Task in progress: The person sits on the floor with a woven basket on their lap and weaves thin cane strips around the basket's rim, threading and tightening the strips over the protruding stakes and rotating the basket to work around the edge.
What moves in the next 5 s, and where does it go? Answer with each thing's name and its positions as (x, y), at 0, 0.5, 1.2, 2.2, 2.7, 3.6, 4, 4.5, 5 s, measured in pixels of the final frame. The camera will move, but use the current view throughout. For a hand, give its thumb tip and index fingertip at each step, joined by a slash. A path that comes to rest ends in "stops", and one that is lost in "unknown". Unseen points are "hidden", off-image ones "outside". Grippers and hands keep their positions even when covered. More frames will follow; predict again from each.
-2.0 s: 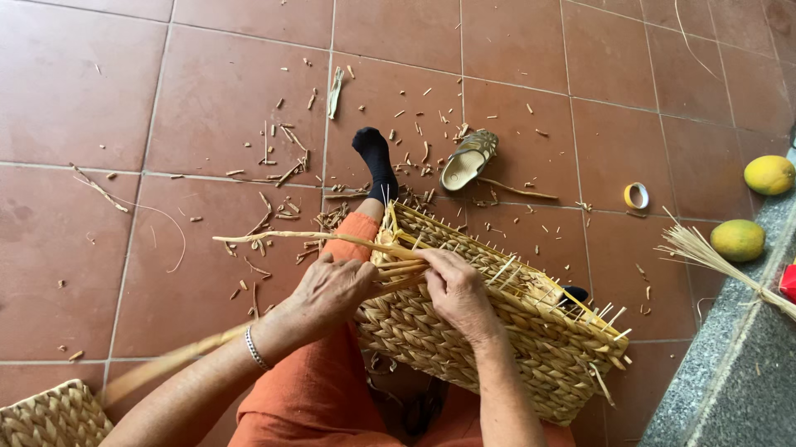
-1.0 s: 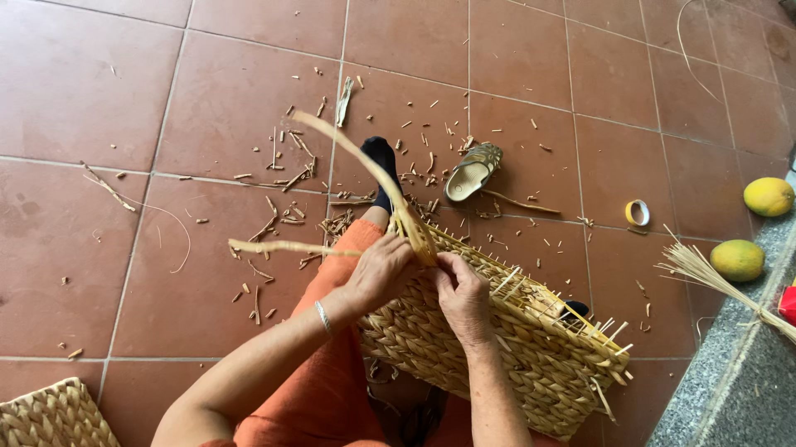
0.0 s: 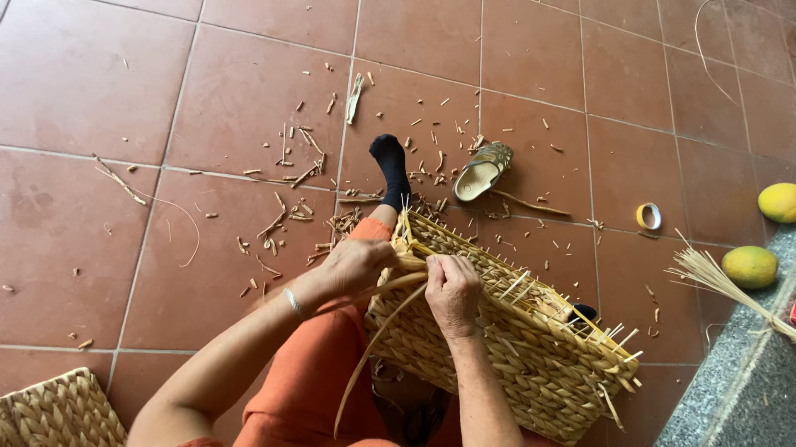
dried weaving strips: (386, 283) (348, 251) (351, 242) (400, 248) (394, 256) (398, 265) (402, 265) (380, 240) (383, 245)
left hand: (393, 266)/(390, 261) (396, 311)/(397, 262) (351, 254)/(351, 247) (401, 282)/(415, 264) (405, 294)/(418, 275) (412, 250)/(423, 255) (416, 239)/(414, 237) (347, 193)/(341, 193) (372, 204)/(383, 217)
right hand: (432, 256)/(433, 259) (425, 247)/(422, 246) (407, 275)/(407, 262) (415, 288)/(415, 281) (416, 294)/(413, 278) (411, 292)/(417, 259) (436, 286)/(440, 274) (439, 271)/(447, 263) (494, 317)/(494, 314)

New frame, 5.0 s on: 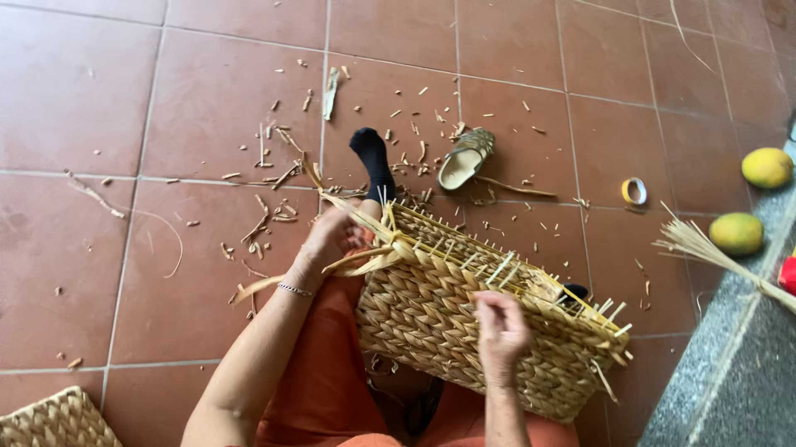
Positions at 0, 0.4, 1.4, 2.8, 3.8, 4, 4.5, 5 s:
woven basket: (488, 315) (489, 315) (487, 314) (486, 312) (482, 345) (486, 354) (479, 342) (491, 356)
dried weaving strips: (367, 238) (367, 246) (362, 227) (384, 193) (541, 343) (554, 359) (562, 389) (572, 419)
left hand: (353, 197)/(365, 210) (382, 214)/(386, 220) (373, 273)/(381, 251) (329, 300)/(331, 290) (402, 340)/(407, 289) (475, 363)/(492, 341) (575, 364)/(582, 356) (543, 390)/(593, 382)
right hand: (483, 301)/(483, 298) (418, 267)/(417, 250) (404, 232)/(405, 220) (441, 213)/(454, 218) (602, 386)/(605, 364) (601, 394)/(608, 374) (601, 380)/(612, 377) (581, 390)/(585, 382)

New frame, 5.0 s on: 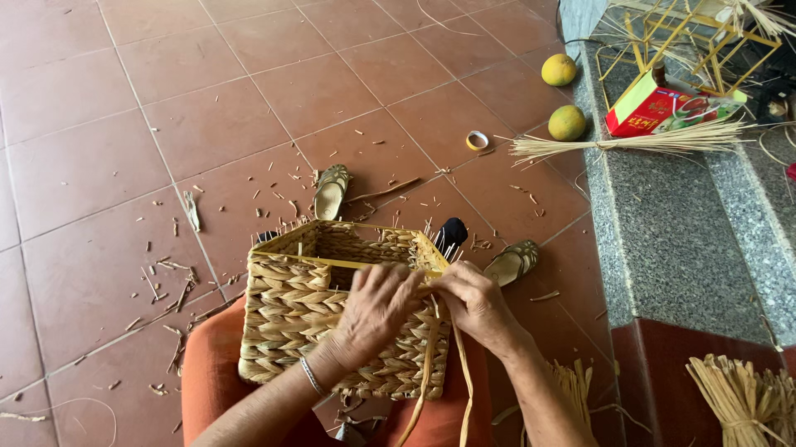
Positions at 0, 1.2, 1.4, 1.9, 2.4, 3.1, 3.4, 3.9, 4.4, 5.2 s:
dried weaving strips: (435, 317) (405, 302) (392, 304) (401, 270) (383, 264) (388, 313) (385, 314) (364, 304) (371, 294) (376, 303)
left hand: (404, 310)/(419, 278) (427, 370)/(443, 353) (401, 313)/(412, 302) (421, 293)/(427, 278) (412, 316)/(424, 299) (374, 300)/(378, 297) (346, 306)/(358, 286) (318, 331)/(338, 313) (349, 285)/(363, 262) (375, 280)/(376, 258)
right hand: (435, 293)/(429, 284) (434, 278)/(425, 276) (437, 288)/(427, 278) (439, 285)/(435, 274) (420, 282)/(422, 277) (420, 282)/(426, 282) (420, 277)/(428, 264) (423, 304)/(409, 289) (405, 305)/(409, 299) (401, 314)/(402, 304)

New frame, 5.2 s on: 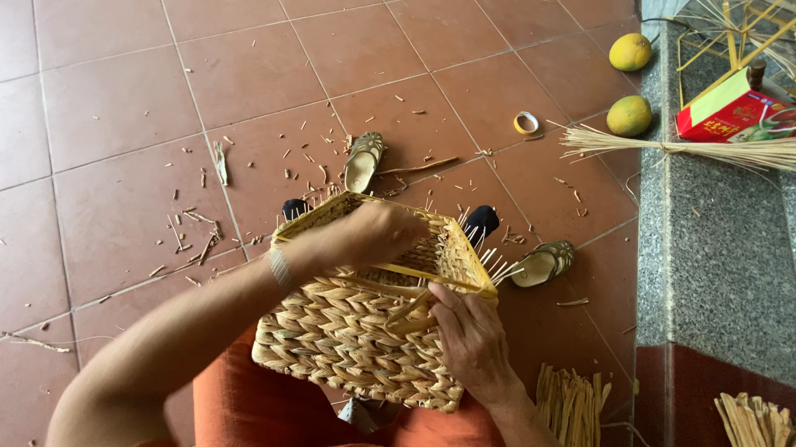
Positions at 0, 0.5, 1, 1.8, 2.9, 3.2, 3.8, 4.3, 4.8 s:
dried weaving strips: (408, 298) (412, 300) (422, 280) (407, 278) (428, 286) (429, 287) (430, 287) (430, 281) (439, 285)
left hand: (409, 274)/(412, 249) (425, 289)/(438, 292) (401, 235)/(395, 227) (405, 261)/(401, 262) (379, 261)/(377, 252) (404, 288)/(396, 285) (420, 313)/(420, 300) (399, 266)/(408, 254) (421, 276)/(411, 273)
right hand: (433, 315)/(437, 305) (440, 314)/(441, 311) (442, 304)/(454, 305) (441, 314)/(438, 300) (475, 333)/(481, 320) (471, 337)/(476, 327) (455, 292)/(467, 298) (456, 299)/(483, 311) (451, 310)/(471, 319)

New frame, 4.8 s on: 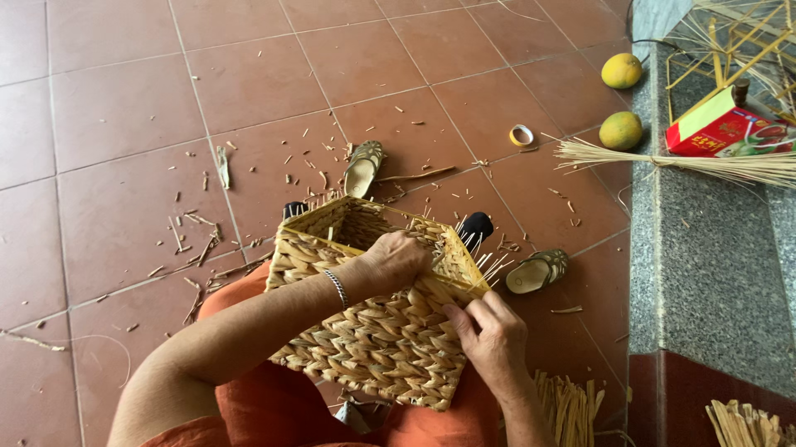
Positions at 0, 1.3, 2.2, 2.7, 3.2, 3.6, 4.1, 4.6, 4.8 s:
dried weaving strips: (435, 286) (444, 293) (446, 297) (461, 300) (457, 300) (460, 299) (467, 304) (467, 298) (467, 297)
left hand: (418, 278)/(408, 274) (454, 288)/(448, 284) (458, 306)/(439, 286) (445, 300)/(443, 285) (456, 287)/(448, 284) (455, 314)/(460, 283) (452, 295)/(454, 290) (481, 307)/(466, 282) (460, 289)/(455, 280)
right hand: (447, 309)/(467, 319) (445, 311)/(454, 296) (445, 311)/(458, 308) (448, 312)/(460, 308) (449, 311)/(461, 307) (447, 312)/(461, 313) (450, 310)/(462, 310) (454, 311)/(468, 314) (456, 310)/(469, 309)

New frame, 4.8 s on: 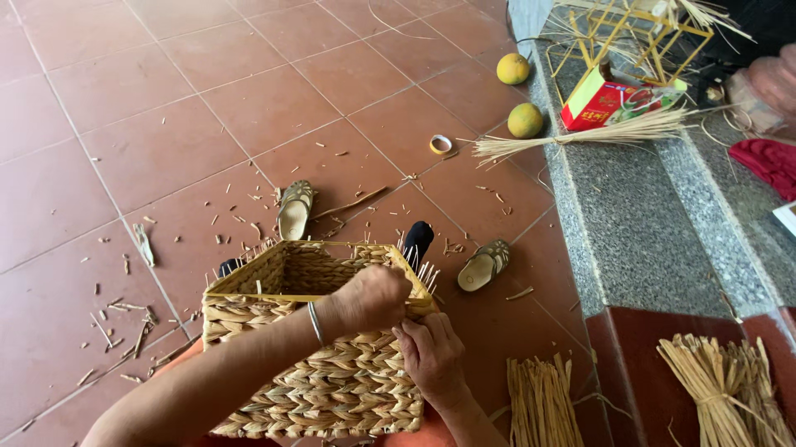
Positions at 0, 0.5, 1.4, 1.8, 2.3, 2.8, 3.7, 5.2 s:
dried weaving strips: (408, 313) (414, 312) (389, 309) (375, 307) (384, 307) (389, 340) (398, 349) (440, 304)
left hand: (403, 306)/(396, 299) (400, 312)/(390, 305) (371, 291)/(371, 285) (349, 299)/(348, 292) (378, 314)/(383, 296) (370, 299)/(379, 293) (377, 329)/(382, 294) (395, 316)/(390, 310)
right hand: (397, 329)/(408, 325) (397, 330)/(409, 331) (401, 326)/(408, 325) (399, 328)/(407, 324) (400, 330)/(411, 318) (393, 326)/(400, 324) (413, 343)/(418, 330) (419, 318)/(426, 307)

